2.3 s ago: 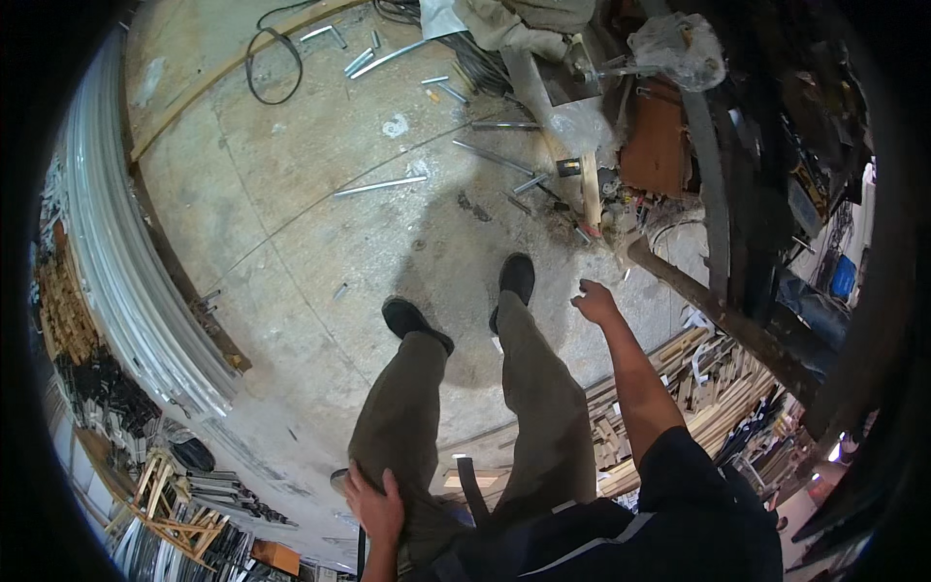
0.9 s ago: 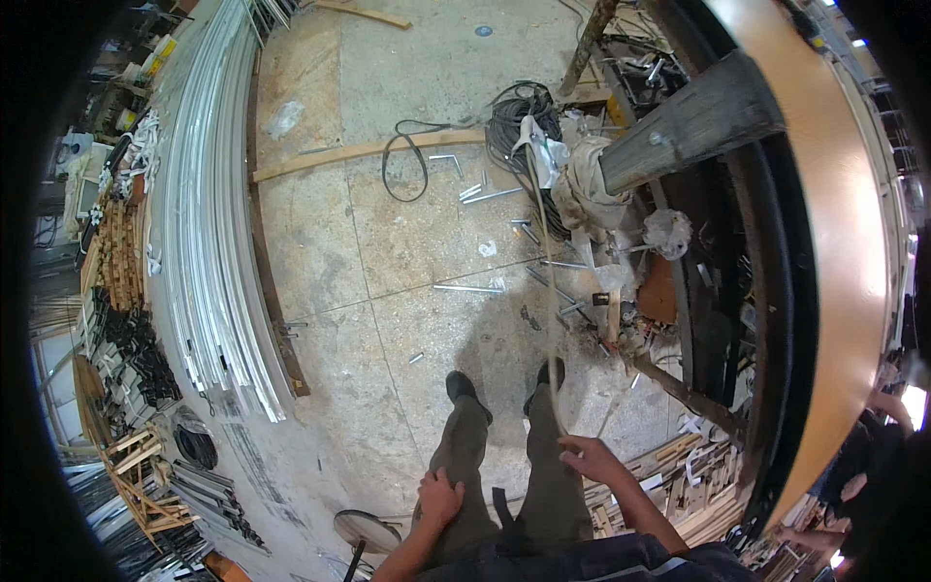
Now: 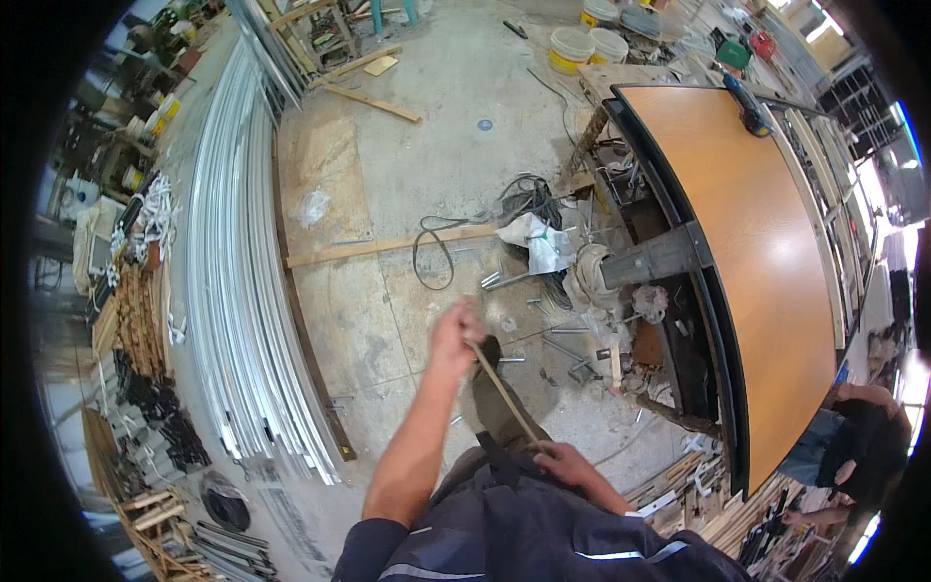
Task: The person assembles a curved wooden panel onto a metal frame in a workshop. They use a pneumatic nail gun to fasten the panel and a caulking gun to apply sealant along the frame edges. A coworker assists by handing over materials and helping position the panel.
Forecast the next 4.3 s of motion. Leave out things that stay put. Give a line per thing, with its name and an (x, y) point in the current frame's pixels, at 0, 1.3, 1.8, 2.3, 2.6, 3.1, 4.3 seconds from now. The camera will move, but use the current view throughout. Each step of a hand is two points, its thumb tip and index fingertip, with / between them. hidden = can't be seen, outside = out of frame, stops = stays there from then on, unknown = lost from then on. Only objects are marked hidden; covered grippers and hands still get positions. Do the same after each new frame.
long yellowish air hose with black plug end: (505, 393) (363, 98) (267, 168) outside outside (379, 26) (244, 368)
left hand: (462, 296)/(471, 300) (335, 8)/(353, 9) unknown
right hand: (532, 457)/(528, 446) (445, 305)/(449, 309) (480, 241)/(487, 248) (431, 290)/(445, 299) (396, 73)/(428, 77) (380, 52)/(387, 52) (234, 291)/(272, 306)

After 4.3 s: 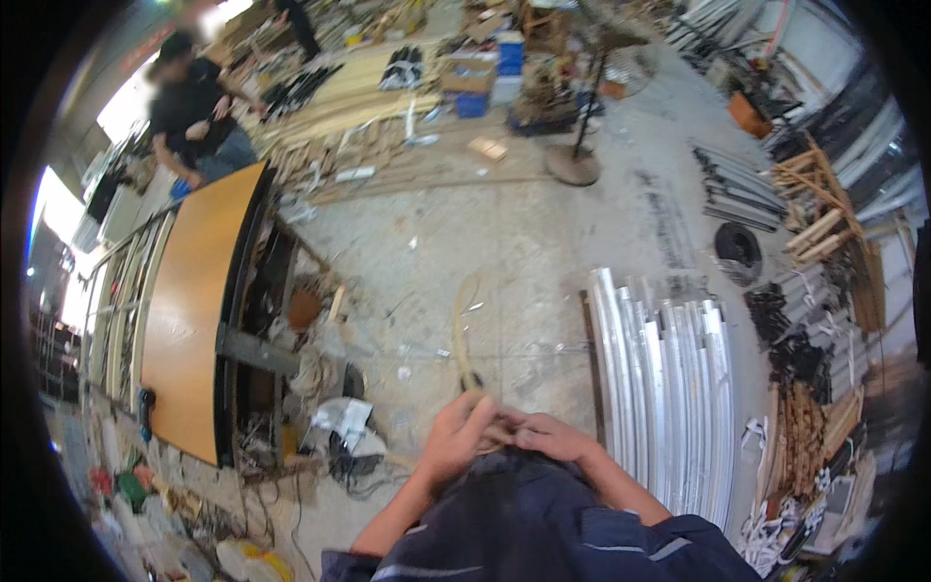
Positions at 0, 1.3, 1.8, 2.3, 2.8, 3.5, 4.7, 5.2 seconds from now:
long yellowish air hose with black plug end: (463, 356) (453, 228) (410, 282) (453, 336) (532, 352) (553, 424) outside outside
left hand: (488, 396)/(503, 415) (467, 231)/(473, 246) (463, 346)/(468, 356) (489, 388)/(494, 398) (623, 405)/(630, 403) (647, 430)/(649, 420) outside outside
right hand: (509, 438)/(488, 418) (413, 191)/(420, 201) (356, 174)/(356, 188) (391, 202)/(390, 213) (399, 244)/(408, 244) (403, 340)/(414, 337) outside outside

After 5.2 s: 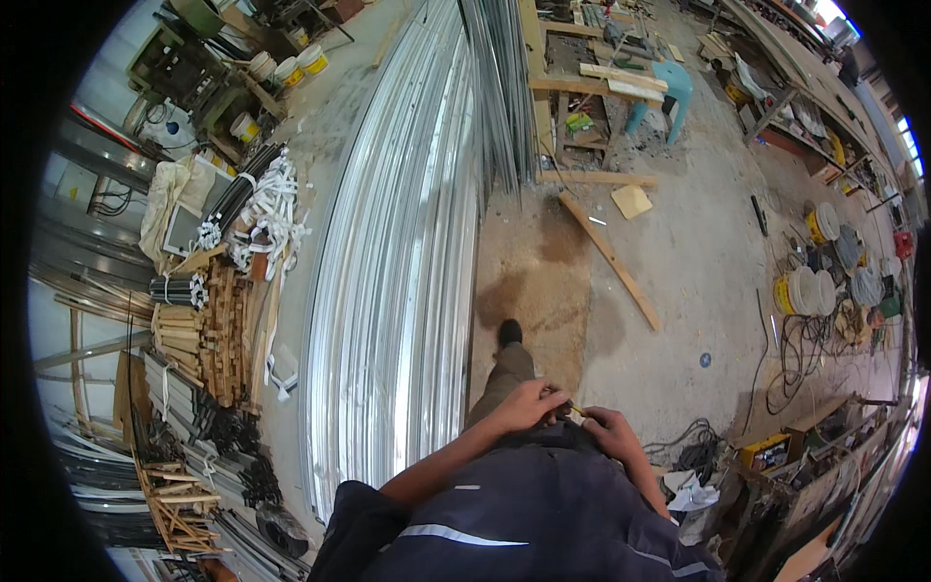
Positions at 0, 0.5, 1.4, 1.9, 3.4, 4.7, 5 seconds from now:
long yellowish air hose with black plug end: (575, 412) (582, 280) (642, 210) (636, 205) (632, 278) (574, 353) (539, 316)
beige air hose with metal coupler: hidden (610, 76) (610, 76) (615, 60) (561, 72) (614, 97) (614, 97)
left hand: (563, 395)/(561, 395) (579, 257)/(577, 265) (582, 129)/(579, 139) (620, 68)/(608, 66) (554, 86)/(549, 89) (582, 207)/(580, 204) (569, 188)/(564, 185)
right hand: (585, 423)/(583, 415) (586, 290)/(585, 290) (645, 213)/(639, 222) (634, 205)/(626, 212) (631, 278)/(620, 278) (571, 351)/(564, 347) (537, 313)/(528, 311)

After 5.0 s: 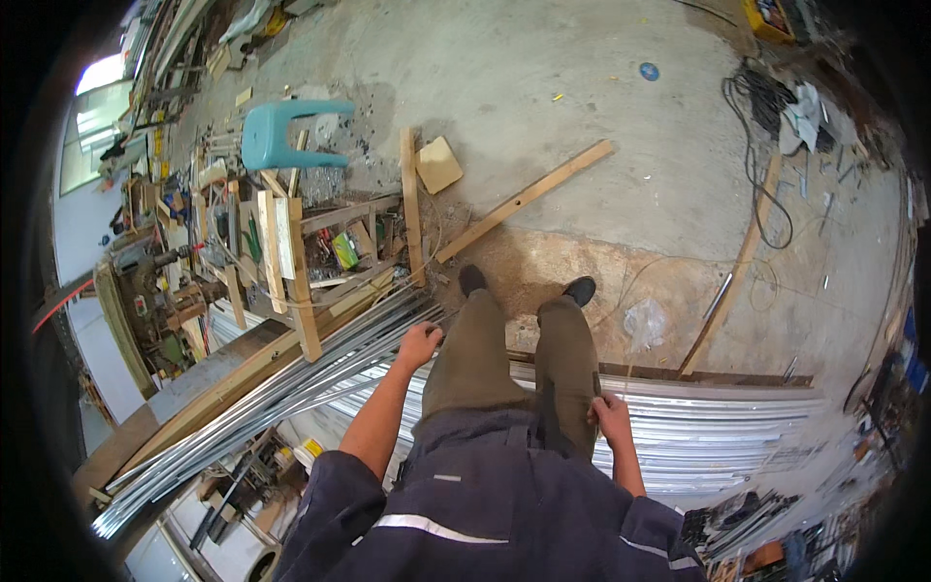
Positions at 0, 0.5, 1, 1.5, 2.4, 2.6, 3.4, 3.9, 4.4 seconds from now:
long yellowish air hose with black plug end: (598, 393) (600, 369) (579, 369) (498, 308) (499, 358) (515, 378) (479, 409) (458, 448) (433, 470)
beige air hose with metal coupler: (308, 304) (308, 304) (375, 228) (245, 336) (157, 558) (176, 574) outside (269, 555) (324, 530)
left hand: (439, 331)/(435, 329) (429, 284)/(417, 273) (451, 243)/(448, 237) (377, 334)/(385, 324) (298, 397)/(332, 360) (307, 426)/(312, 379) (330, 494)/(325, 448) (335, 492)/(340, 463) (352, 515)/(364, 485)
right hand: (595, 399)/(591, 405) (567, 406)/(564, 417) (545, 398)/(542, 407) (472, 295)/(461, 289) (438, 405)/(444, 382) (468, 427)/(491, 388) (438, 498)/(434, 450) (414, 535)/(409, 500) (388, 554)/(398, 531)

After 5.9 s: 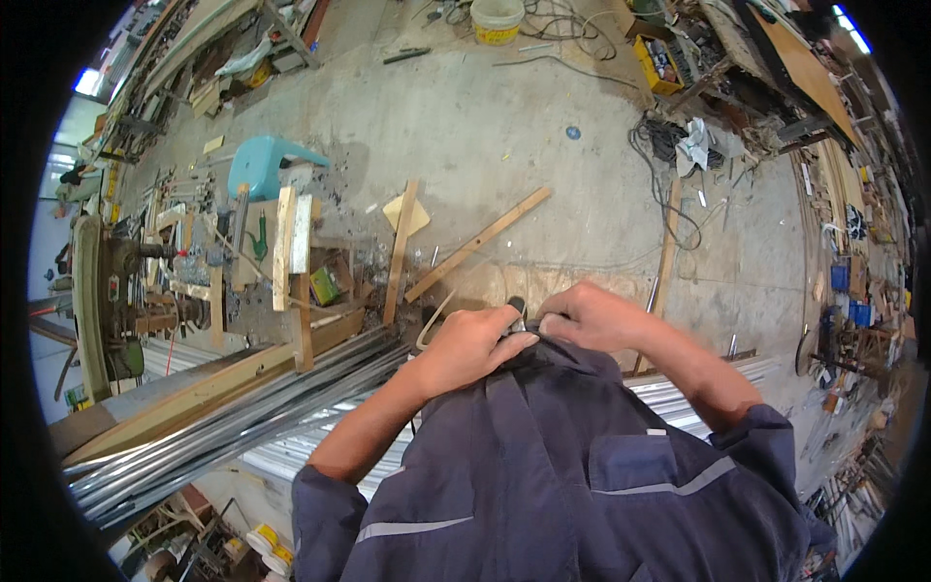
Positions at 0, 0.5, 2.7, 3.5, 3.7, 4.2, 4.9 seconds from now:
long yellowish air hose with black plug end: (541, 329) (600, 299) stops
beige air hose with metal coupler: (514, 327) (504, 274) hidden hidden hidden hidden hidden
blue pneumatic nail gun: hidden hidden (759, 10) (759, 10) (759, 10) (754, 8) outside
left hand: (531, 343)/(511, 326) (422, 361)/(413, 360) (466, 35)/(461, 45) outside outside outside outside
right hand: (545, 327)/(548, 324) (641, 336)/(644, 332) (603, 130)/(601, 130) (732, 4)/(733, 9) (756, 18)/(761, 31) (754, 16)/(756, 23) outside

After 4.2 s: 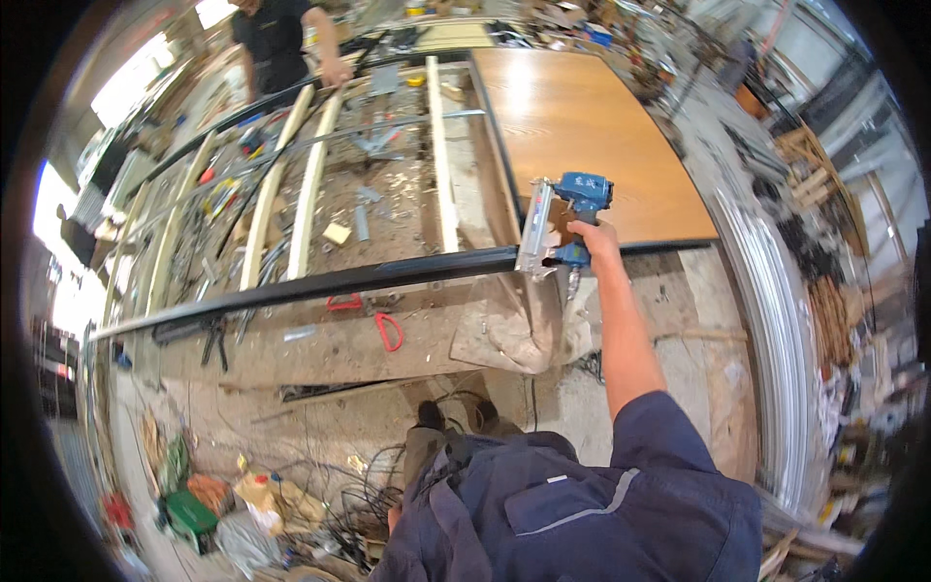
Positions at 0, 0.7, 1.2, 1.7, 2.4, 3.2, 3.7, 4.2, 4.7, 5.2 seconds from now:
blue pneumatic nail gun: (566, 220) (649, 485) (638, 473) (639, 453) (637, 417) (573, 344) (590, 207) (605, 202) (655, 209) hidden
left hand: (405, 493)/(403, 494) (384, 405)/(380, 410) (375, 408)/(376, 409) (380, 412)/(381, 408) (382, 405)/(387, 402) (521, 410)/(517, 418) (548, 232)/(544, 258) (582, 242)/(563, 228) (696, 349)/(693, 343) (713, 336)/(706, 335)
right hand: (575, 226)/(579, 225) (654, 475)/(651, 480) (643, 466)/(644, 470) (646, 445)/(646, 451) (649, 421)/(647, 416) (570, 354)/(560, 333) (601, 501)/(599, 499) (554, 559)/(551, 557) (636, 505)/(630, 503) (637, 483)/(637, 479)

